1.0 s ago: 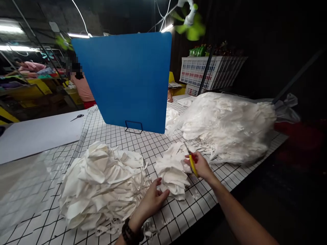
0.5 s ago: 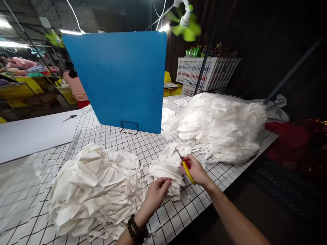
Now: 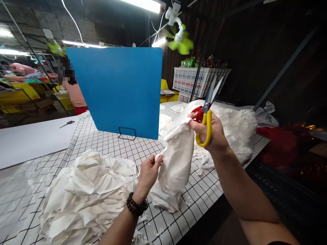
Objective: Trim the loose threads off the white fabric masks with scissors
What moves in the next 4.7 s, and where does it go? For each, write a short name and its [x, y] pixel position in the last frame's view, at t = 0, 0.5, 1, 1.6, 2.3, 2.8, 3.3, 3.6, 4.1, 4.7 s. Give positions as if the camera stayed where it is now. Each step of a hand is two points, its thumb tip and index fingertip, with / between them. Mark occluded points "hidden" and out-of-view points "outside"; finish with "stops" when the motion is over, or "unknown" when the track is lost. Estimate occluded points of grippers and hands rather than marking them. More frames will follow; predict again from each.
red and yellow handled scissors: [205, 116] [190, 130] [160, 173] [188, 167] [179, 173] [169, 179] [149, 180] [150, 154] [174, 189] [175, 191]
white fabric mask: [176, 157] [169, 162] [159, 184] [166, 173] [162, 170] [158, 172] [157, 189] [154, 175] [157, 176] [159, 178]
left hand: [162, 156]/[163, 160] [140, 164]/[145, 171] [136, 181]/[136, 181] [168, 182]/[175, 191] [157, 177]/[161, 179] [156, 181]/[161, 187] [142, 191]/[145, 198] [137, 177]/[143, 180] [152, 176]/[158, 179] [158, 186]/[162, 195]
right hand: [189, 121]/[196, 117] [186, 133]/[192, 130] [157, 177]/[162, 172] [180, 170]/[182, 166] [173, 175]/[179, 170] [160, 183]/[166, 175] [147, 189]/[148, 178] [147, 157]/[151, 151] [167, 194]/[174, 184] [170, 202]/[177, 188]

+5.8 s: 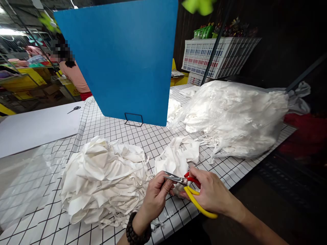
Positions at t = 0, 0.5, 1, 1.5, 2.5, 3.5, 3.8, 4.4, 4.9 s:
red and yellow handled scissors: [189, 185] [190, 185] [171, 157] [227, 148] [178, 161] [212, 154] [195, 173] [198, 181] [176, 161]
white fabric mask: [170, 167] [170, 167] [171, 178] [179, 166] [181, 189] [169, 161] [168, 173] [164, 167] [162, 167]
left hand: [172, 180]/[174, 188] [172, 180]/[176, 187] [179, 206]/[182, 216] [162, 195]/[166, 202] [183, 237]/[180, 242] [150, 127]/[151, 124] [177, 155]/[176, 163] [178, 182]/[181, 184] [164, 179]/[168, 181]
right hand: [185, 192]/[193, 184] [186, 191]/[197, 184] [168, 161]/[175, 156] [213, 151]/[215, 148] [176, 165]/[179, 160] [198, 158]/[206, 151] [189, 175]/[195, 168] [189, 183]/[192, 178] [170, 163]/[174, 156]

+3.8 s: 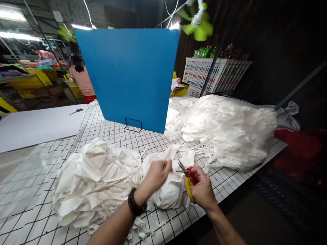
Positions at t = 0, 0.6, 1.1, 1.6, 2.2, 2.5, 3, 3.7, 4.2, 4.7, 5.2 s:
red and yellow handled scissors: [188, 179] [191, 188] [171, 166] [182, 186] [180, 192] [182, 194] [183, 195] [193, 178] [175, 169] [170, 172] [188, 155]
white fabric mask: [162, 178] [159, 173] [158, 172] [157, 172] [155, 173] [156, 173] [157, 173] [156, 175] [92, 163] [91, 160] hidden
white fabric mask: hidden hidden hidden hidden hidden hidden hidden hidden [165, 176] [163, 174] [167, 157]
left hand: [173, 160]/[171, 168] [171, 187]/[174, 190] [158, 182]/[162, 185] [162, 184]/[165, 189] [164, 189]/[168, 194] [165, 189]/[168, 197] [167, 192]/[171, 198] [148, 171]/[152, 174] [89, 137]/[82, 144] [157, 158]/[155, 155] [143, 166]/[138, 163]
right hand: [182, 181]/[188, 174] [182, 189]/[185, 184] [165, 168]/[169, 161] [173, 192]/[179, 184] [175, 201]/[183, 189] [179, 200]/[185, 191] [180, 202]/[187, 193] [185, 183]/[193, 181] [172, 172]/[177, 168] [169, 176]/[172, 171] [184, 155]/[188, 149]

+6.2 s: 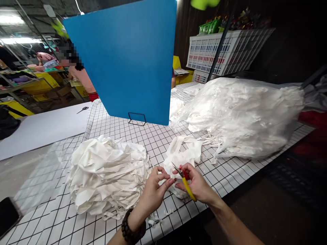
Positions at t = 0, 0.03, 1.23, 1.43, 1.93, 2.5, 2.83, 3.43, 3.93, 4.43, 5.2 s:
red and yellow handled scissors: [184, 180] [184, 179] [192, 186] [192, 188] [193, 190] [194, 189] [183, 171] [239, 136] [249, 168] [182, 163] [193, 162]
white fabric mask: [175, 169] [175, 169] [179, 167] [180, 167] [180, 168] [179, 168] [175, 178] [161, 159] [164, 158] [157, 153] [157, 155]
left hand: [173, 180]/[174, 184] [174, 179]/[175, 184] [177, 180]/[179, 183] [177, 181]/[179, 184] [176, 182]/[179, 186] [175, 183]/[177, 189] [173, 194]/[171, 201] [145, 149]/[140, 156] [153, 131]/[153, 131] [174, 159]/[172, 164] [175, 159]/[180, 166]
right hand: [177, 184]/[183, 173] [176, 184]/[183, 174] [188, 194]/[194, 184] [189, 194]/[195, 185] [190, 194]/[199, 190] [191, 191]/[202, 188] [181, 175]/[187, 171] [223, 134]/[229, 133] [233, 171]/[241, 169] [181, 165]/[186, 163] [181, 165]/[188, 159]

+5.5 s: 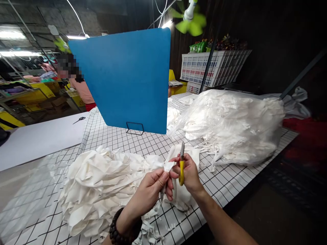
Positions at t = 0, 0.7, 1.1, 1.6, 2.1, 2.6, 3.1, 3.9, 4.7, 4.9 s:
red and yellow handled scissors: [182, 163] [188, 186] [184, 186] [184, 189] [186, 191] [186, 192] [189, 188] [177, 194] [178, 172] [211, 160]
white fabric mask: [159, 165] [154, 164] [154, 165] [154, 166] [155, 165] [155, 166] [156, 165] [119, 166] [119, 166] hidden
white fabric mask: [181, 196] hidden hidden hidden hidden hidden hidden [169, 185] [167, 200] [162, 175]
left hand: [170, 171]/[177, 183] [167, 174]/[171, 183] [168, 180]/[173, 189] [170, 181]/[174, 191] [170, 183]/[174, 193] [171, 184]/[174, 196] [168, 179]/[170, 191] [155, 182]/[154, 192] [166, 172]/[165, 177] [170, 146]/[171, 151]
right hand: [171, 163]/[177, 160] [184, 194]/[190, 182] [180, 193]/[186, 183] [181, 194]/[188, 186] [182, 196]/[191, 188] [182, 197]/[190, 190] [182, 191]/[194, 185] [177, 197]/[177, 191] [174, 181]/[174, 170] [199, 165]/[196, 160]

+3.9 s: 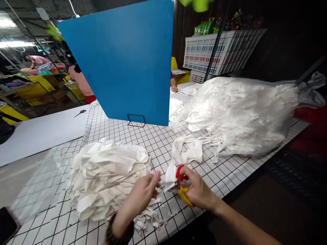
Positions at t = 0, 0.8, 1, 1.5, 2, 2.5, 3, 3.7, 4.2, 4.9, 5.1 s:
red and yellow handled scissors: [180, 184] [181, 163] [215, 152] [190, 173] [193, 182] [176, 173] [185, 173] [183, 184] [184, 186] [185, 188] [194, 184]
white fabric mask: [172, 176] [171, 192] [168, 168] [165, 171] [162, 171] [155, 169] [147, 175] [152, 172] [154, 173] [154, 173] [155, 176]
left hand: [157, 174]/[156, 182] [168, 163]/[168, 169] [172, 138]/[173, 142] [174, 160]/[175, 170] [177, 181]/[178, 185] [160, 175]/[165, 178] [160, 174]/[164, 179] [165, 181]/[170, 186] [167, 182]/[171, 188] [167, 185]/[171, 190] [171, 189]/[175, 195]
right hand: [179, 188]/[179, 182] [176, 172]/[176, 162] [203, 156]/[200, 152] [192, 171]/[191, 166] [187, 182]/[188, 173] [166, 173]/[173, 164] [178, 175]/[186, 172] [178, 191]/[185, 181] [180, 193]/[186, 184] [180, 193]/[189, 188] [184, 186]/[194, 180]

